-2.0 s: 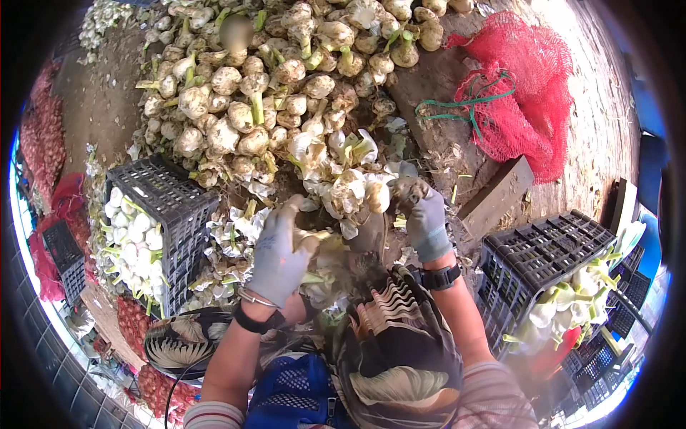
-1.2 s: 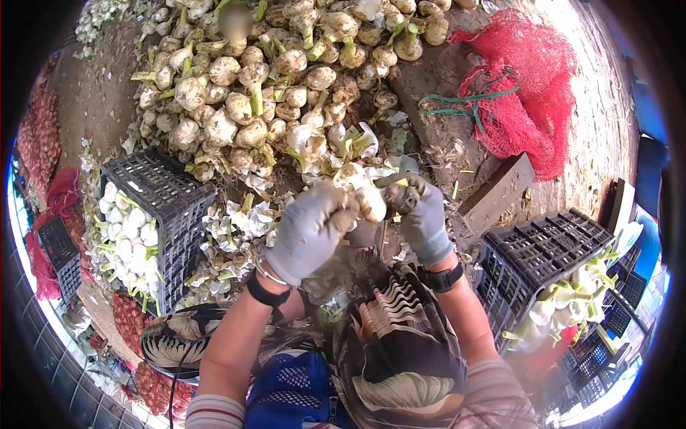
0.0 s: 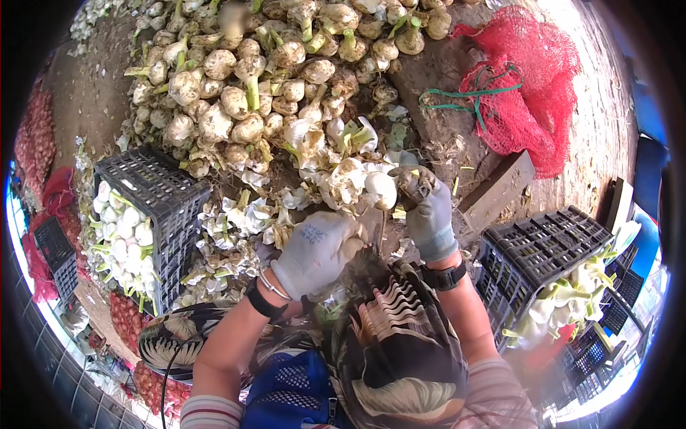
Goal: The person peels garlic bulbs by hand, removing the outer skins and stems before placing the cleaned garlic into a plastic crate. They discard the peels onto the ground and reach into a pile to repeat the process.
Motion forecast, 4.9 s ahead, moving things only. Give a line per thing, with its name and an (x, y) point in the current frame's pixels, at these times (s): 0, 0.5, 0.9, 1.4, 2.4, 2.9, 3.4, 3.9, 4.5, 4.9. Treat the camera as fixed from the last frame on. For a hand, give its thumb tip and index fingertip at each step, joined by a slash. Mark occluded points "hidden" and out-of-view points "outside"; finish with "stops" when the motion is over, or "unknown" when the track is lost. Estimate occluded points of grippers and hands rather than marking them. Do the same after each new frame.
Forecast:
garlic bulb with green stem: (381, 190) (393, 189) (382, 200) (365, 195) (364, 235) (379, 205) (384, 218) (393, 209) (575, 303) (432, 295)
left hand: (359, 238)/(353, 235) (367, 230)/(359, 227) (376, 217)/(370, 211) (368, 211)/(362, 192) (344, 204)/(369, 226) (334, 196)/(346, 191) (367, 217)/(362, 197) (339, 234)/(334, 224) (357, 266)/(354, 255) (360, 329)/(382, 241)
right hand: (404, 177)/(396, 169) (409, 172)/(393, 162) (403, 175)/(394, 169) (385, 188)/(385, 175) (377, 204)/(364, 181) (403, 189)/(393, 184) (411, 198)/(400, 193) (422, 204)/(414, 192) (575, 322)/(585, 313) (474, 317)/(470, 289)

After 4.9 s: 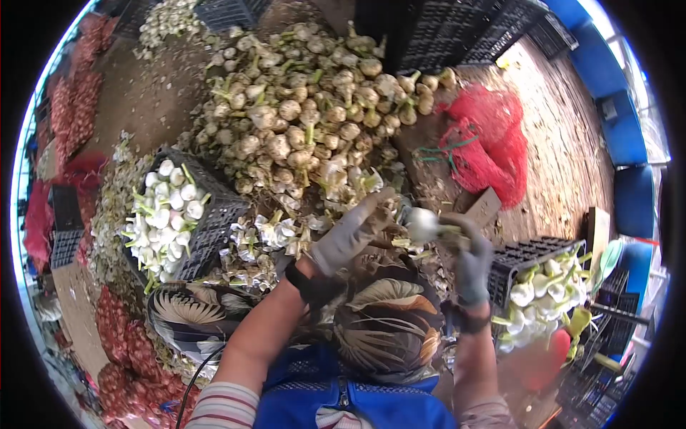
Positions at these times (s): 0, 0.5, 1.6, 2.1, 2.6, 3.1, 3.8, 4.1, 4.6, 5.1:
small garlic bulb with green stem: hidden hidden (361, 187) (367, 183) (363, 201) (379, 188) (387, 188) (341, 195) hidden hidden
left hand: (382, 223)/(390, 192) (147, 205)/(137, 201) (372, 194)/(361, 175) (372, 181)/(367, 179) (357, 182)/(367, 196) (355, 173)/(362, 175) (363, 206)/(358, 184) (347, 206)/(339, 177) (149, 199)/(134, 196) (354, 173)/(342, 156)
right hand: (450, 235)/(444, 221) (398, 166)/(399, 162) (373, 184)/(370, 183) (381, 182)/(378, 177) (378, 187)/(371, 169) (389, 187)/(386, 178) (399, 176)/(391, 178) (367, 176)/(359, 177) (356, 164)/(362, 143) (379, 157)/(379, 145)

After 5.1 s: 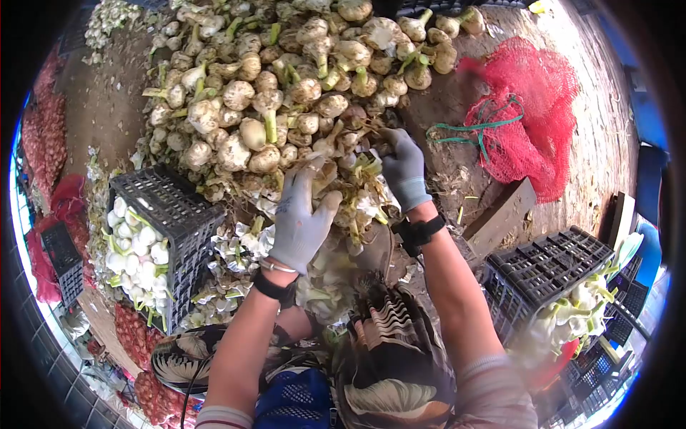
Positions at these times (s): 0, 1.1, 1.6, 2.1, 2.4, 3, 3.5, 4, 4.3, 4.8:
brownish garlic bulb: (325, 172) (361, 190) (338, 213) (352, 228) (409, 189) (385, 207) (378, 210) (366, 218) (367, 246) (380, 230)
left hand: (338, 194)/(319, 165) (360, 190)/(353, 165) (320, 180)/(343, 199) (343, 200)/(358, 204) (333, 251)/(328, 245) (347, 229)/(332, 223) (356, 228)/(360, 195) (366, 217)/(369, 193) (359, 217)/(380, 243) (353, 210)/(361, 207)
right hand: (378, 146)/(377, 128) (389, 183)/(380, 175) (380, 220)/(368, 201) (385, 213)/(378, 199) (426, 187)/(422, 179) (406, 212)/(416, 175) (398, 220)/(405, 184) (393, 214)/(399, 179) (387, 230)/(380, 198) (406, 217)/(401, 204)

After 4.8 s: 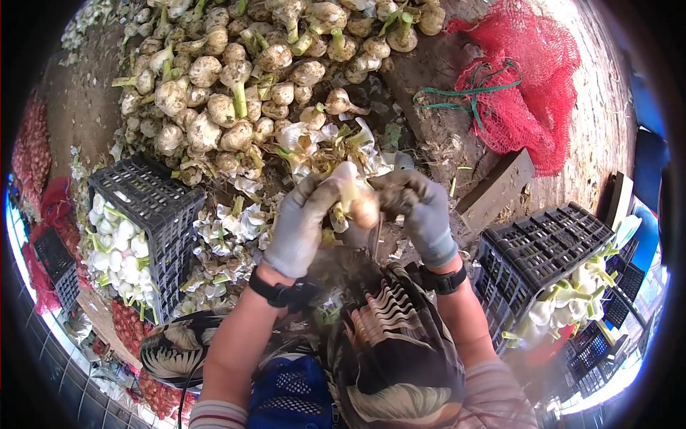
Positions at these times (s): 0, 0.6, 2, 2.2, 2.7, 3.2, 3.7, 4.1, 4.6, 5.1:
brownish garlic bulb: (362, 206) (393, 194) (563, 387) hidden hidden hidden hidden hidden hidden hidden
garlic bulb with green stem: (338, 102) (338, 102) (338, 102) (338, 102) (338, 102) (325, 109) (332, 162) (338, 166) (345, 209) (392, 173)
left hand: (330, 185)/(340, 181) (366, 217)/(349, 215) (290, 236)/(292, 220) (287, 236)/(286, 219) (351, 238)/(353, 203) (308, 180)/(298, 162) (349, 179)/(329, 136) (350, 177)/(335, 138) (335, 175)/(362, 188) (316, 222)/(315, 213)
right hand: (391, 190)/(386, 177) (427, 189)/(414, 184) (557, 393)/(558, 391) (569, 390)/(570, 382) (367, 253)/(349, 235) (349, 121)/(344, 107) (364, 154)/(354, 151) (362, 161)/(350, 149) (357, 176)/(356, 136) (413, 160)/(406, 153)

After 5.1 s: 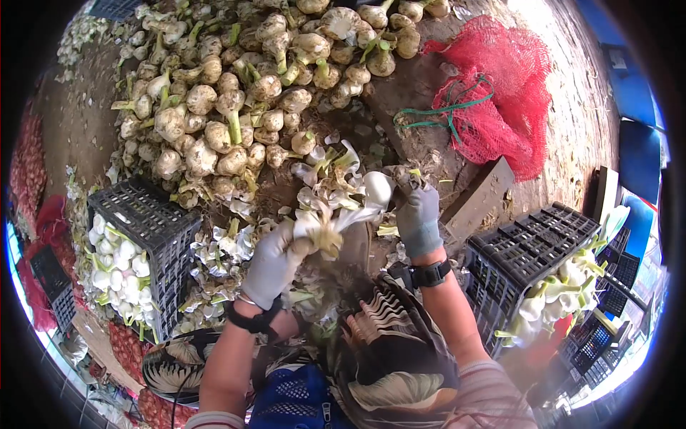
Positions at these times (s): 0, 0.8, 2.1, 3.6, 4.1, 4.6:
garlic bulb with green stem: (376, 190) (542, 285) hidden hidden hidden hidden
small garlic bulb with green stem: (303, 142) (303, 142) (303, 142) (307, 204) (315, 214) (367, 183)
left hand: (309, 238)/(307, 231) (339, 234)/(348, 222) (293, 229)/(292, 214) (287, 192)/(316, 192) (300, 200)/(325, 198) (249, 218)/(243, 204)
right hand: (394, 177)/(389, 171) (536, 262)/(544, 252) (349, 174)/(347, 139) (343, 207)/(332, 184) (335, 209)/(327, 187) (394, 172)/(375, 170)

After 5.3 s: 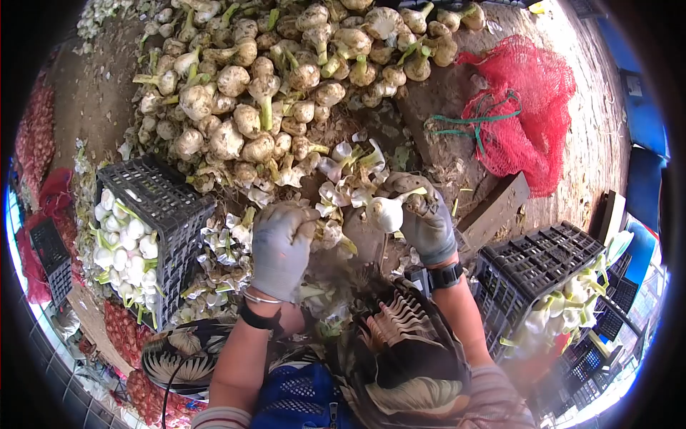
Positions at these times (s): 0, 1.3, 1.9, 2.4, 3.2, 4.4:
dirty garlic bulb with stem: (300, 147) (318, 196) (333, 187) (342, 189) (358, 204) (391, 185)
left hand: (322, 230)/(318, 223) (337, 210)/(318, 175) (348, 192)/(337, 167) (355, 184)/(351, 164) (351, 180)/(362, 173) (378, 217)/(354, 196)
right hand: (416, 203)/(401, 185) (373, 176)/(360, 165) (373, 183)/(368, 180) (373, 184)/(367, 178) (388, 187)/(382, 172) (422, 178)/(399, 168)

